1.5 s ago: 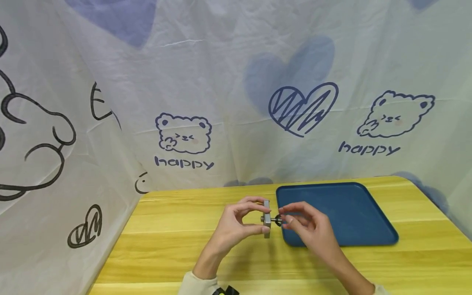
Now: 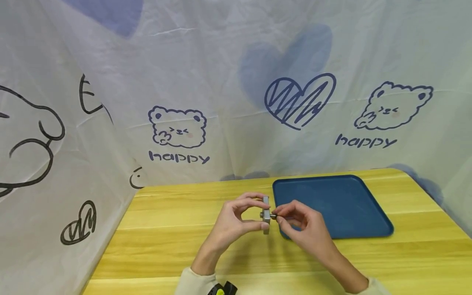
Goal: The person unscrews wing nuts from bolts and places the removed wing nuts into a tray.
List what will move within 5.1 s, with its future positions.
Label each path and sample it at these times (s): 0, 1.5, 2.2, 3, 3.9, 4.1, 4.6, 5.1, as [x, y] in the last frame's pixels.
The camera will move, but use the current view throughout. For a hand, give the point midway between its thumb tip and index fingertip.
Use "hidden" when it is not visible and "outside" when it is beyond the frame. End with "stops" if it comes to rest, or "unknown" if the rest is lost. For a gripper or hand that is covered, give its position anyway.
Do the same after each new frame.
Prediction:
right hand: [274, 215] [275, 205] [272, 211] [269, 218] [276, 203] [274, 207] [273, 211] [273, 214]

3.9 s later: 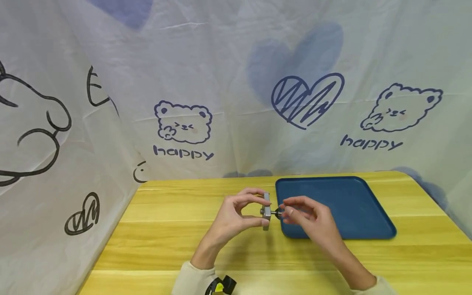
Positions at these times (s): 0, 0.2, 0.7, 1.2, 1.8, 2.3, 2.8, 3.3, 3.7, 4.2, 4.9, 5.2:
right hand: [280, 202] [277, 205] [277, 209] [276, 212] [274, 218] [279, 202] [276, 209] [278, 210] [277, 215] [274, 219] [279, 204] [277, 207]

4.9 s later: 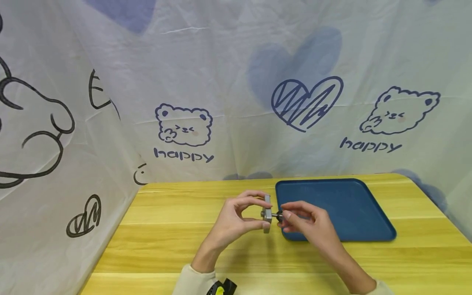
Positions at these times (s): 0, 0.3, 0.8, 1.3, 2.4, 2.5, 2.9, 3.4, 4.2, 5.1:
right hand: [279, 206] [277, 209] [278, 211] [276, 219] [280, 205] [279, 207] [278, 211] [279, 212] [275, 219] [281, 206]

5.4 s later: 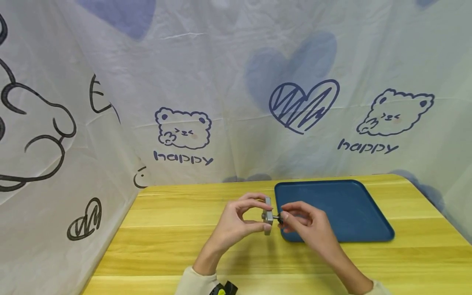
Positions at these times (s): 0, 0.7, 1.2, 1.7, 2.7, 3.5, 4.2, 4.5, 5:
right hand: [278, 208] [277, 213] [275, 216] [276, 213] [278, 213] [276, 220] [281, 205] [277, 211] [278, 213]

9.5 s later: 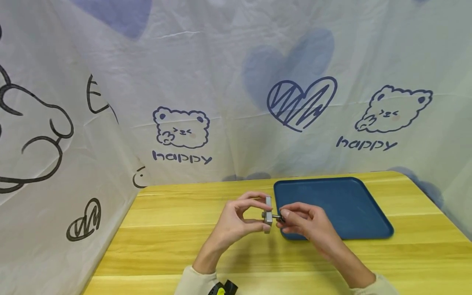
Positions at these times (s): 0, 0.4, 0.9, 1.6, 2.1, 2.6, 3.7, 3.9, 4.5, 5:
right hand: [277, 208] [277, 210] [277, 211] [275, 217] [280, 203] [277, 207] [277, 212] [276, 216] [278, 208] [277, 207]

